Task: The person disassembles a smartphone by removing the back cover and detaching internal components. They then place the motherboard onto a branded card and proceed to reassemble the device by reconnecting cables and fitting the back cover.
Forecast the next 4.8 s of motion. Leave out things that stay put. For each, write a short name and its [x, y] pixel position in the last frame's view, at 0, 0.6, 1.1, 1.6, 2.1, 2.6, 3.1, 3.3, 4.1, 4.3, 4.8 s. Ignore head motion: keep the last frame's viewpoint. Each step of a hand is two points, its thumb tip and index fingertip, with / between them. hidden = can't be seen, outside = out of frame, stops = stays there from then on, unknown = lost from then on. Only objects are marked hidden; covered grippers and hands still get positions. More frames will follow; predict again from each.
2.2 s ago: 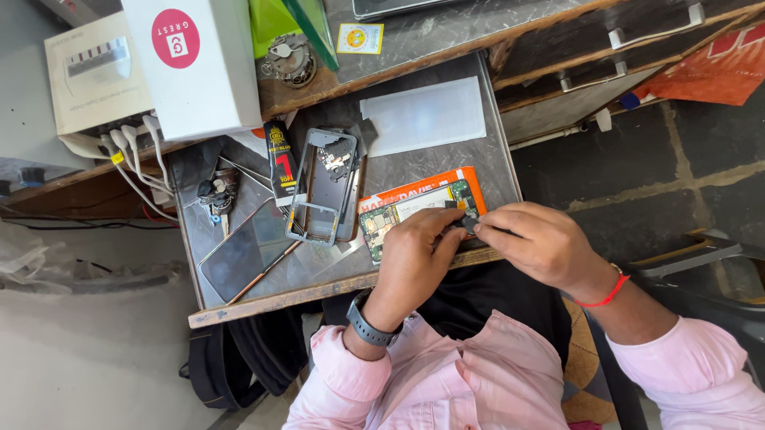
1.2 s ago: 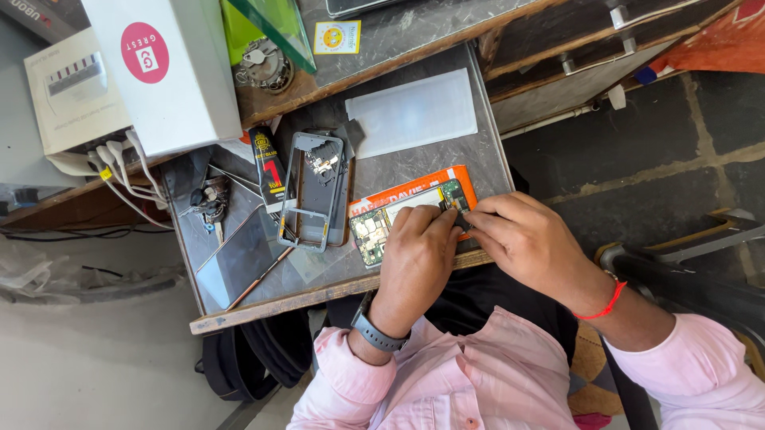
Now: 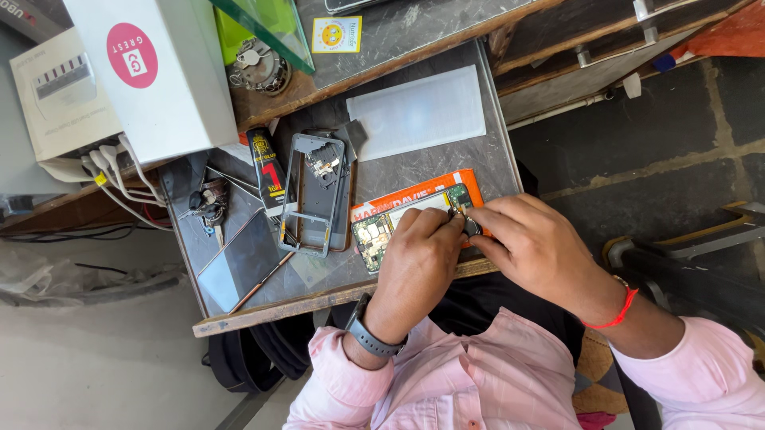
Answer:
opened smartphone body: [414, 227] [414, 229] [415, 233] [415, 232] [416, 230] [416, 227] [424, 222] [426, 220] [427, 238] [427, 238] [420, 233]
small black speaker module: [469, 223] [468, 230] [468, 235] [463, 237] [473, 252] [495, 226] [546, 229] [546, 229] [524, 230] [518, 227] [498, 220]
left hand: [458, 240]/[462, 215] [460, 241]/[463, 223] [457, 255]/[459, 217] [445, 244]/[441, 219] [459, 265]/[459, 256] [449, 236]/[448, 224] [458, 220]/[459, 216] [454, 219]/[457, 218] [472, 207]/[467, 202] [471, 203]/[471, 202] [467, 238]/[470, 223]
right hand: [477, 245]/[475, 212] [476, 248]/[471, 222] [474, 249]/[475, 221] [474, 244]/[482, 229] [479, 247]/[479, 235] [516, 233]/[513, 220] [564, 239]/[569, 225] [565, 241]/[567, 227] [546, 239]/[545, 226] [542, 236]/[540, 225] [519, 224]/[516, 215]

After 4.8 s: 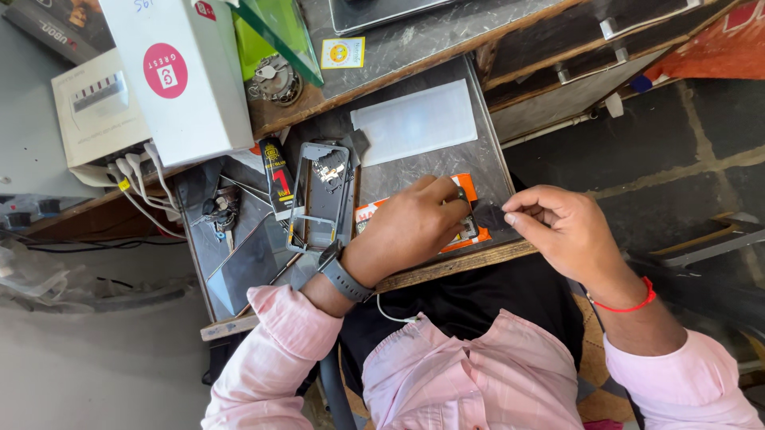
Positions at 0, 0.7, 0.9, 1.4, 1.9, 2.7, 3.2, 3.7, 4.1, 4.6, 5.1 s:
small black speaker module: [490, 215] [456, 211] [456, 218] [465, 224] [464, 224] [464, 224] [464, 224] [467, 224] stops
left hand: [460, 229]/[462, 215] [439, 245]/[453, 220] [445, 243]/[455, 216] [446, 246]/[458, 221] [458, 247]/[458, 228] [458, 256]/[456, 240] [438, 237]/[455, 208] [444, 237]/[462, 202] [441, 231]/[460, 203] [445, 242]/[436, 238] [443, 232]/[453, 213]
right hand: [510, 218]/[507, 210] [472, 219]/[473, 211] [467, 224]/[469, 215] [478, 237]/[470, 228] [478, 239]/[472, 218] [471, 250]/[463, 217] [472, 255]/[470, 234] [474, 255]/[472, 235] [475, 256]/[472, 234] [475, 254]/[472, 235] [483, 246]/[485, 222]

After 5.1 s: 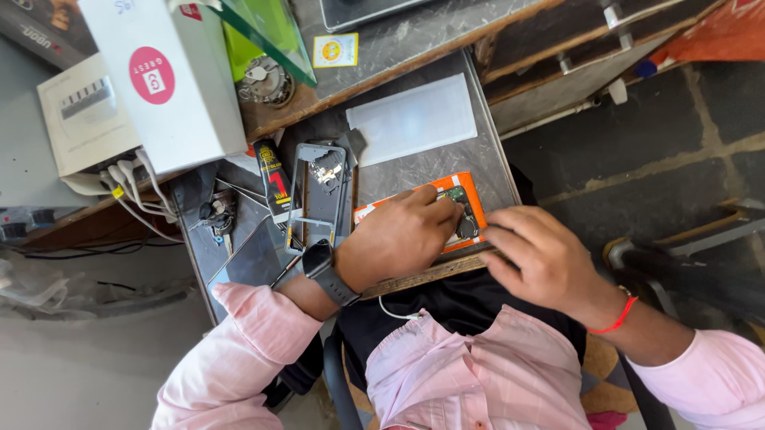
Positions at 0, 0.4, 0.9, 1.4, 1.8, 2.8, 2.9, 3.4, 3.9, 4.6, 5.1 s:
small black speaker module: [466, 226] [452, 216] [452, 206] stops
grey-blue phone mid-frame: [317, 199] [317, 199] [317, 199] [304, 197] [308, 189] [287, 196] [288, 197] [287, 197] [303, 192] [302, 182] [304, 183]
black motherboard cover plate: [329, 170] [329, 170] [329, 170] [329, 170] [329, 170] [326, 162] [331, 160] [335, 153] [401, 146] [383, 223] [372, 233]
left hand: [443, 239]/[453, 219] [407, 243]/[418, 211] [312, 292]/[305, 278] [329, 266]/[298, 245] [320, 248]/[273, 222] [309, 258]/[254, 253] [310, 261]/[256, 255] [310, 261]/[254, 259] [319, 254]/[261, 251] [319, 249]/[261, 242] [321, 248]/[263, 243]
right hand: [484, 253]/[485, 229] [457, 279]/[455, 221] [457, 269]/[457, 220] [441, 258]/[439, 215] [444, 254]/[436, 211] [341, 183]/[309, 149] [345, 182]/[312, 147] [336, 157]/[318, 132] [400, 138]/[384, 106] [385, 209]/[370, 200] [392, 258]/[363, 217]

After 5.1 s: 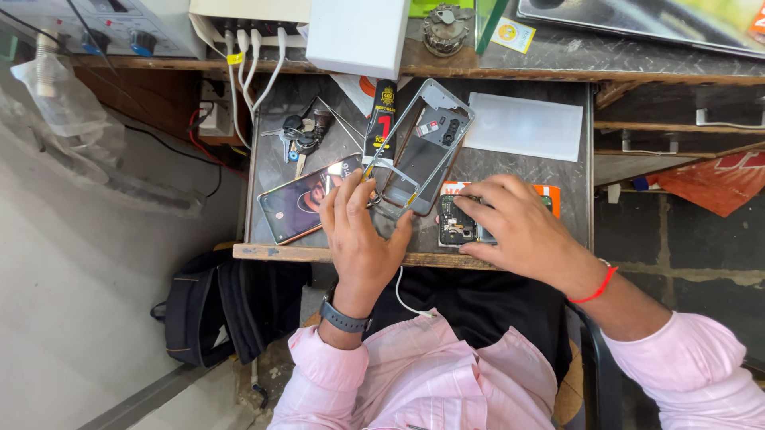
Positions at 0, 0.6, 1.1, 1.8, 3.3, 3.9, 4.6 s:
grey-blue phone mid-frame: [420, 147] [422, 148] [551, 210] [555, 263] [554, 203] [533, 242] [522, 224]
black motherboard cover plate: [460, 221] [462, 222] [482, 220] stops
left hand: [406, 214]/[370, 180] [407, 215]/[372, 182] [499, 278]/[471, 224] [495, 256]/[547, 218] [498, 252]/[500, 173] [478, 264]/[546, 199] [474, 251]/[489, 185]
right hand: [468, 253]/[461, 202] [462, 248]/[460, 210] [547, 261]/[508, 151] [568, 261]/[484, 276] [592, 259]/[601, 190] [528, 221]/[514, 210] [535, 227]/[536, 193]

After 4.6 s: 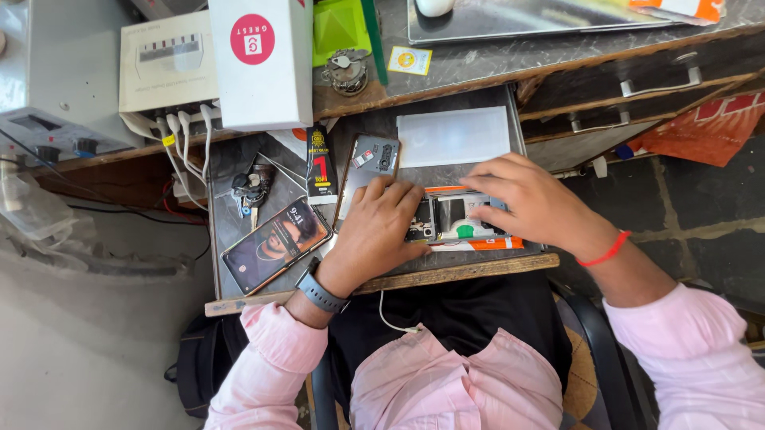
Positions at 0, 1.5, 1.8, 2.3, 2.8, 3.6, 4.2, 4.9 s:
opened smartphone body: [455, 219] [459, 217] [459, 217] [457, 216] [458, 216] [459, 219] [460, 239] [477, 224]
grey-blue phone mid-frame: [460, 215] [459, 212] [460, 212] [461, 212] [458, 212] [462, 215] [465, 229] [481, 220]
left hand: [424, 252]/[419, 187] [420, 245]/[420, 191] [418, 243]/[418, 196] [412, 244]/[415, 189] [403, 245]/[407, 199] [430, 253]/[430, 192] [412, 239]/[412, 232] [444, 231]/[444, 218]
right hand: [473, 215]/[466, 183] [510, 234]/[500, 184] [509, 234]/[499, 181] [508, 236]/[498, 180] [509, 234]/[500, 183] [505, 237]/[493, 178] [511, 240]/[510, 215] [533, 224]/[512, 209]

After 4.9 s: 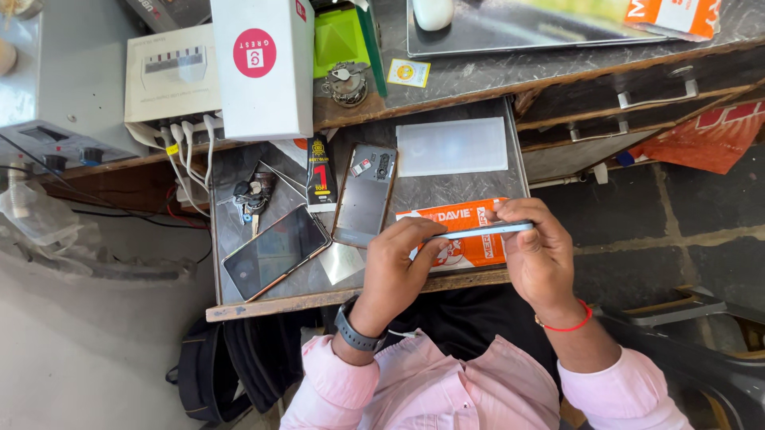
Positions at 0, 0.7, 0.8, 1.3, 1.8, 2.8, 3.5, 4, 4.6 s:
opened smartphone body: [476, 232] [475, 247] [475, 252] [480, 265] [468, 266] [462, 267] [458, 276] [459, 263] [455, 261]
grey-blue phone mid-frame: [477, 231] [479, 254] [481, 259] [481, 275] [470, 275] [465, 277] [458, 290] [458, 277] [455, 275]
left hand: [441, 241]/[441, 228] [474, 261]/[469, 242] [484, 266]/[479, 248] [500, 305]/[492, 279] [494, 313]/[487, 293] [471, 291]/[463, 276] [467, 307]/[455, 289] [468, 291]/[457, 279] [470, 291]/[460, 275]
right hand: [528, 236]/[507, 220] [516, 264]/[509, 248] [510, 272]/[515, 246] [510, 301]/[529, 274] [495, 310]/[499, 295] [503, 295]/[516, 272] [489, 317]/[482, 293] [486, 299]/[482, 277] [483, 299]/[486, 280]

